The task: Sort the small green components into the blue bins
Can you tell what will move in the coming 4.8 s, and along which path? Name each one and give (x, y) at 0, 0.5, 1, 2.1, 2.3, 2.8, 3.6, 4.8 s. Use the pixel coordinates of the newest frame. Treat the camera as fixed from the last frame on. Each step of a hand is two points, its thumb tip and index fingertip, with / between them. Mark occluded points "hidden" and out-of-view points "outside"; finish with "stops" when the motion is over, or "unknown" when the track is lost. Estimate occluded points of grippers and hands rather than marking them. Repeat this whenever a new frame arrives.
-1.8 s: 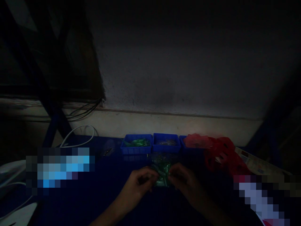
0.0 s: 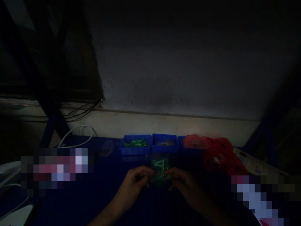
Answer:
small clear bag of green components: (160, 171) (159, 170) (137, 141) stops
small clear bag of green components: hidden hidden (156, 176) (157, 173) (156, 170) (156, 171) (159, 184) (161, 179)
left hand: (153, 174)/(155, 178) (153, 172)/(152, 172) (141, 155)/(139, 146) (150, 174)/(153, 178) (149, 169)/(150, 176) (149, 169)/(151, 175) (153, 175)/(157, 178) (156, 185)/(166, 184)
right hand: (171, 180)/(162, 176) (169, 184)/(162, 174) (164, 188)/(158, 179) (165, 193)/(158, 189) (166, 191)/(159, 187) (167, 187)/(160, 183) (163, 188)/(164, 190) (163, 181)/(161, 182)

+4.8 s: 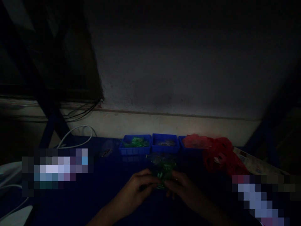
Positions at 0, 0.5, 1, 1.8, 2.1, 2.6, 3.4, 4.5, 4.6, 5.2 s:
small clear bag of green components: (161, 179) (161, 177) (162, 176) (162, 175) (162, 176) (161, 175) (164, 180) (162, 175) (163, 176) (134, 141)
left hand: (156, 185)/(166, 184) (154, 177)/(155, 182) (154, 178)/(155, 181) (156, 179)/(157, 171) (156, 180)/(152, 183) (156, 179)/(151, 183) (161, 192)/(164, 191) (155, 177)/(159, 176) (154, 174)/(159, 175) (145, 161)/(138, 146)
right hand: (164, 181)/(161, 182) (165, 178)/(164, 184) (165, 176)/(165, 181) (165, 175)/(165, 181) (165, 176)/(166, 182) (166, 172)/(166, 178) (161, 192)/(158, 177) (169, 174)/(166, 175) (170, 173)/(167, 175) (164, 188)/(158, 190)

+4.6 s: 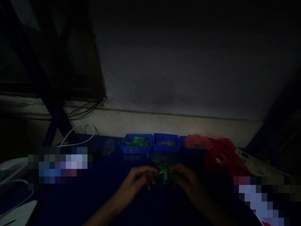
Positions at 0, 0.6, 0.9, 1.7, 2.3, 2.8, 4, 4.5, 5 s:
small clear bag of green components: (164, 175) (136, 139) stops
small empty clear plastic bag: hidden hidden hidden hidden hidden hidden (147, 157) (162, 173) (162, 176)
left hand: (155, 173)/(160, 174) (146, 160)/(139, 145) (149, 172)/(155, 167) (149, 180)/(156, 174) (149, 179)/(156, 174) (151, 174)/(156, 174) (145, 161)/(150, 158) (160, 178)/(160, 170) (163, 179)/(164, 186)
right hand: (171, 172)/(168, 174) (165, 187)/(159, 189) (164, 188)/(158, 191) (172, 178)/(165, 177) (172, 181)/(166, 177) (171, 184)/(165, 176) (172, 181)/(168, 174) (166, 179)/(166, 187) (166, 182)/(165, 191)

